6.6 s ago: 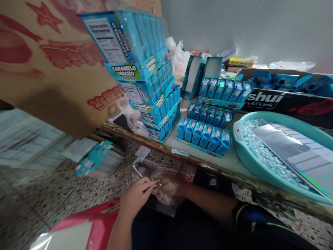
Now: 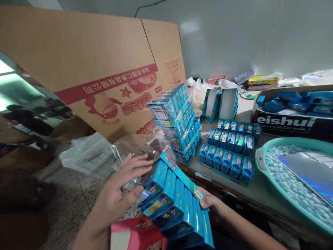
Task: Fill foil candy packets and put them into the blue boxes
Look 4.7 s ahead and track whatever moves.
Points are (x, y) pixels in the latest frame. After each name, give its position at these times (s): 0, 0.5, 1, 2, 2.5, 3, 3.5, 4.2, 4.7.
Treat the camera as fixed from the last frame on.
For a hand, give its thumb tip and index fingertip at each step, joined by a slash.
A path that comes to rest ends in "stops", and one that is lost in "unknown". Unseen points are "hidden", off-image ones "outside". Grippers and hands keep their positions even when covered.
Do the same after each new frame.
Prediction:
blue display tray of candy boxes: (177, 205) (174, 229) (179, 229) (178, 224) (175, 224) (173, 227) (176, 226) stops
clear plastic wrapping bag: (140, 154) (158, 176) (161, 191) (162, 189) (162, 189) (159, 192) (155, 194) (153, 200) (153, 202)
left hand: (144, 182)/(154, 170) (161, 191)/(166, 191) (165, 196)/(168, 194) (161, 199)/(163, 199) (157, 202)/(160, 201) (155, 207)/(157, 205) (155, 209)/(158, 205) (151, 211)/(152, 210) (158, 216)/(160, 214)
right hand: (200, 207)/(183, 191) (178, 207)/(170, 213) unknown

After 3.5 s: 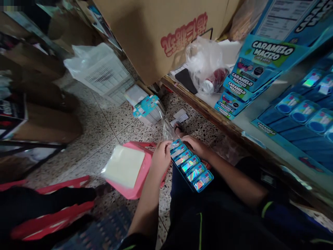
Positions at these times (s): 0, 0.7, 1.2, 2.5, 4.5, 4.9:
blue display tray of candy boxes: (190, 167) (187, 165) (189, 165) (195, 164) (190, 168) (195, 172)
clear plastic wrapping bag: (170, 132) (166, 137) (166, 139) (183, 138) (182, 160) (189, 162)
left hand: (168, 146)/(171, 143) (163, 146)/(164, 145) (171, 152)/(173, 151) (181, 162)/(180, 156) (181, 183)/(184, 180) (183, 195)/(187, 189)
right hand: (185, 145)/(179, 143) (180, 143)/(178, 139) (183, 141)/(181, 143) (199, 150)/(196, 151) (188, 169)/(187, 159) (209, 182)/(203, 178)

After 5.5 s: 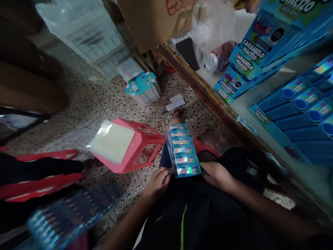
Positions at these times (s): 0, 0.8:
blue display tray of candy boxes: (184, 151) (179, 145)
left hand: (168, 174)/(174, 174) (180, 171)/(171, 147)
right hand: (202, 170)/(195, 169) (190, 172)/(188, 143)

